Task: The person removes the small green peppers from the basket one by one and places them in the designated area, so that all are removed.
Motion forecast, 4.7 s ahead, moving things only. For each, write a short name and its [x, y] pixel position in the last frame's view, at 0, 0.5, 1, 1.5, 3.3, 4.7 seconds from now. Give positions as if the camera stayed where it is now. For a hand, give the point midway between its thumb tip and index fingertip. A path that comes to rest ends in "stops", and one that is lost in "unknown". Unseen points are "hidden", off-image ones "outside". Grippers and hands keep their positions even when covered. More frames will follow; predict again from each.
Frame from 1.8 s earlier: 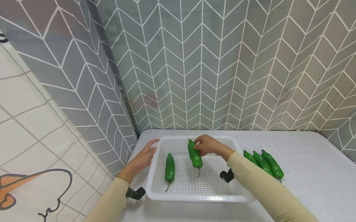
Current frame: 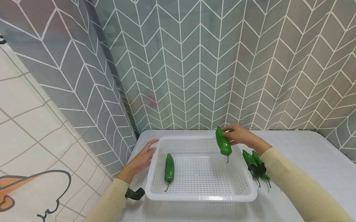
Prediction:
small green pepper: [223, 142] [232, 141] [239, 142] [252, 144] hidden [282, 164]
right hand: [222, 133] [233, 132] [241, 134] [255, 136] unknown

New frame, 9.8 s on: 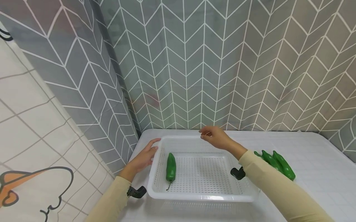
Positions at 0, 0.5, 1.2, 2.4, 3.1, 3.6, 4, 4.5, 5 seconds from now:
small green pepper: [171, 168] [171, 168] [171, 168] [171, 168] [172, 167] [173, 167] [173, 167] [176, 166] [181, 162]
right hand: [199, 136] [192, 140] [185, 148] [173, 156] [171, 161] [170, 161] [171, 160] [173, 159] [178, 155]

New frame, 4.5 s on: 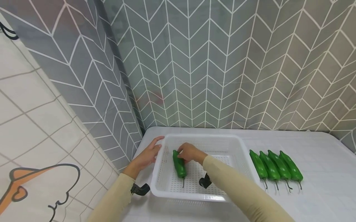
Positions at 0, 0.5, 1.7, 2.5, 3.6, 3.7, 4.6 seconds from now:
small green pepper: [179, 164] [185, 161] [202, 152] [217, 146] [241, 143] [242, 142] [260, 144]
right hand: [177, 157] [181, 154] [199, 142] [214, 137] [240, 132] [241, 131] [260, 132]

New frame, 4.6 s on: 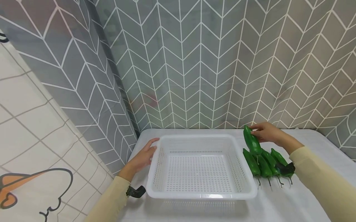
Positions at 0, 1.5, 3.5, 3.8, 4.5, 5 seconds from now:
small green pepper: [252, 142] hidden hidden hidden [295, 167] [295, 167]

